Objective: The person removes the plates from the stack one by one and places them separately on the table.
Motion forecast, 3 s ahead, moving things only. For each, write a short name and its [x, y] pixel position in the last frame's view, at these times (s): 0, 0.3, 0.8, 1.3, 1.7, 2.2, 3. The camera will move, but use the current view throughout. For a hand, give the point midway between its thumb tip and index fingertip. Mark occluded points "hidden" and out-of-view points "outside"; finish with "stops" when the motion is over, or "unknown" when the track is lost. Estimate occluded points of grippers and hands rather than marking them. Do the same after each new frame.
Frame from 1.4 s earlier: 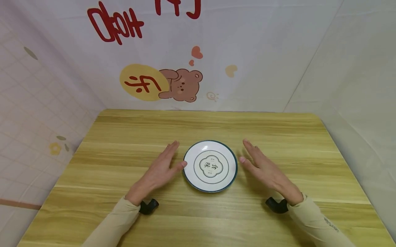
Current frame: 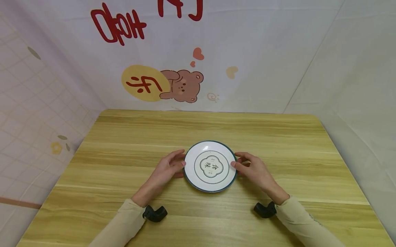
white plate with blue rim and flower emblem: [210, 166] [211, 166] [212, 166] [214, 165] [216, 165] [217, 165] [230, 160]
right hand: [234, 160] [234, 161] [234, 160] [237, 160] [240, 159] [241, 161] [256, 154]

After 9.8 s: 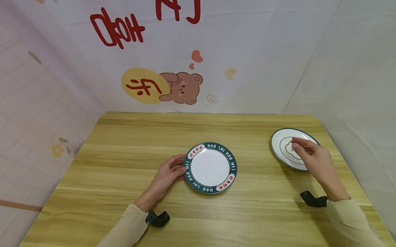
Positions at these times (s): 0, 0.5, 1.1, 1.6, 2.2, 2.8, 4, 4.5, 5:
white plate with green lettered rim: [210, 167] [210, 167] [210, 167] [210, 166] [213, 167] [216, 168] [230, 152] [238, 141] [243, 136]
right hand: [295, 143] [266, 148] [239, 159] [233, 161] [235, 160] [239, 163] [255, 148] [263, 138] [268, 134]

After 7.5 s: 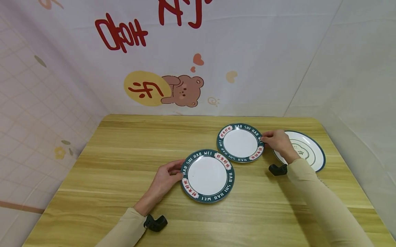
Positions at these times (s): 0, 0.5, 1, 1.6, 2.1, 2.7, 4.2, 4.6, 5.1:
right hand: [263, 138] [265, 136] [263, 135] [254, 145] [246, 156] [237, 165] [232, 168] stops

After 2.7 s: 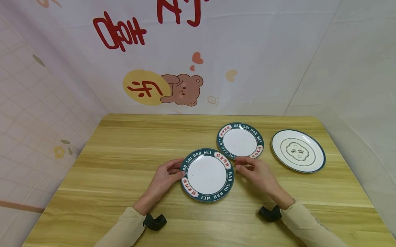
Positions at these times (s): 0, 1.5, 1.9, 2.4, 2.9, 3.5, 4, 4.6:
white plate with green lettered rim: [207, 175] [206, 174] [205, 174] [204, 175] [201, 175] [197, 175] [192, 170] [188, 154]
left hand: [185, 167] [183, 168] [181, 168] [180, 168] [178, 168] [173, 170] [168, 168] [164, 155]

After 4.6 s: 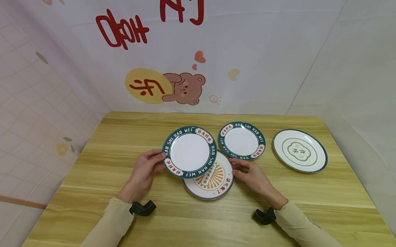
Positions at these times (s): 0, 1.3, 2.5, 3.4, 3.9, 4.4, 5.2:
white plate with green lettered rim: [189, 152] [188, 129] [191, 131] stops
left hand: [165, 154] [168, 133] [171, 134] [171, 136] [169, 137] [170, 146] [178, 166]

